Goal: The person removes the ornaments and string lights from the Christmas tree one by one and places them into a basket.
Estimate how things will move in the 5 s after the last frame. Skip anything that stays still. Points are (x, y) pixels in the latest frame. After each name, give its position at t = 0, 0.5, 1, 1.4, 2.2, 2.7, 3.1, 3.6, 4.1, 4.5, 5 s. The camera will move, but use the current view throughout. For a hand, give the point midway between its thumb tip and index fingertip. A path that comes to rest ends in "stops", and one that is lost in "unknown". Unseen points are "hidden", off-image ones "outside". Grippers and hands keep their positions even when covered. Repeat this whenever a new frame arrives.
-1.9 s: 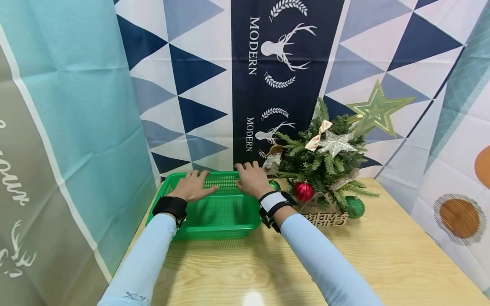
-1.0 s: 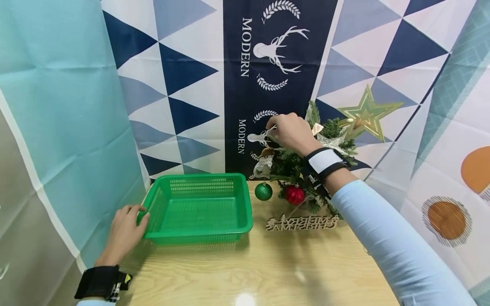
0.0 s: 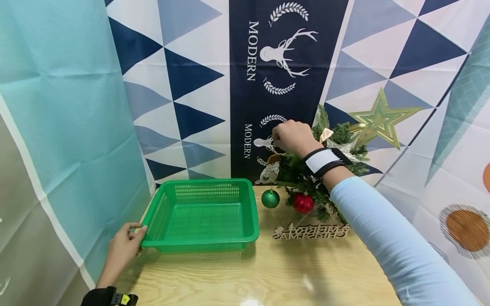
snowman ornament with brown hat: (271, 169) (271, 169) (271, 168) (269, 169) (271, 166) (272, 168) (269, 166) (267, 161) (259, 174) (261, 176) (255, 177)
left hand: (151, 224) (151, 226) (151, 225) (151, 225) (151, 225) (151, 225) (150, 226) (152, 227) (151, 230) (150, 237) (150, 237)
right hand: (285, 142) (287, 139) (287, 137) (283, 139) (284, 140) (285, 141) (283, 138) (277, 137) (273, 148) (272, 149) (265, 150)

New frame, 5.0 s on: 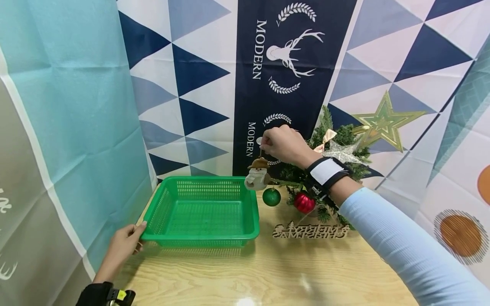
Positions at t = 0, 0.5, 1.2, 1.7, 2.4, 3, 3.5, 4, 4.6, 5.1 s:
snowman ornament with brown hat: (258, 175) (252, 179) (248, 187) (246, 186) (242, 190) (241, 193) (243, 197) (239, 197) (235, 200) (233, 201)
right hand: (269, 148) (262, 154) (258, 160) (256, 161) (252, 165) (250, 167) (252, 169) (249, 171) (247, 175) (244, 177)

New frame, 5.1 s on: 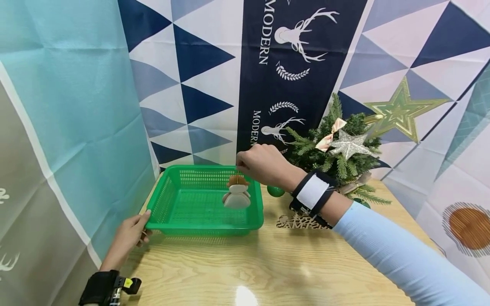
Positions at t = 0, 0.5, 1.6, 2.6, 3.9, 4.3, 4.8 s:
snowman ornament with brown hat: (237, 193) (232, 197) (223, 199) (221, 204) (202, 211) (196, 211) (192, 212)
right hand: (249, 168) (247, 169) (237, 173) (233, 177) (210, 188) (205, 190) (202, 192)

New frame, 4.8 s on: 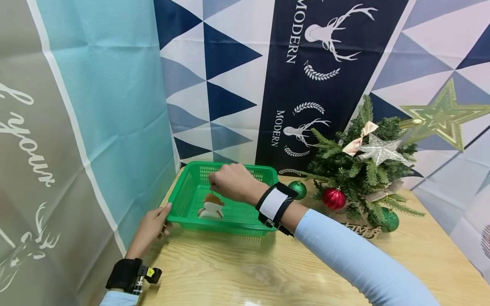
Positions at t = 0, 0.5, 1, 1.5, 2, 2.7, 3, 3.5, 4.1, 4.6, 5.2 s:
snowman ornament with brown hat: (211, 207) (213, 208) (204, 209) (198, 211) (195, 215) (206, 209) stops
right hand: (223, 188) (220, 187) (213, 190) (207, 195) (203, 206) (270, 185) (312, 167) (321, 170) (321, 169) (319, 168) (309, 176)

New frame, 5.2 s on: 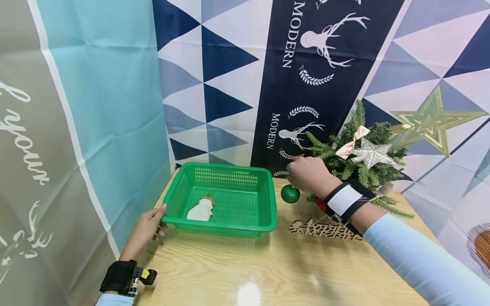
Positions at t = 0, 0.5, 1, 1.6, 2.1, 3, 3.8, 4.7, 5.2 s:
green glitter ball ornament: (290, 194) (291, 186) (290, 178) (291, 181) (297, 189) (290, 184) (290, 193) (288, 192) (286, 195)
right hand: (303, 177) (309, 171) (307, 164) (305, 164) (303, 167) (305, 171) (313, 171) (305, 176) (303, 177)

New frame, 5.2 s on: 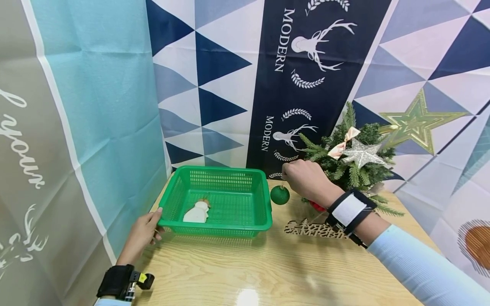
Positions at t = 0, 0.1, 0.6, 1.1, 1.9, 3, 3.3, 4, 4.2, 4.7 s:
green glitter ball ornament: (279, 196) (281, 195) (277, 195) (275, 197) (269, 203) (266, 206) (260, 205) (258, 208) stops
right hand: (296, 178) (296, 178) (293, 178) (292, 178) (283, 184) (278, 188) (275, 188) (269, 190) stops

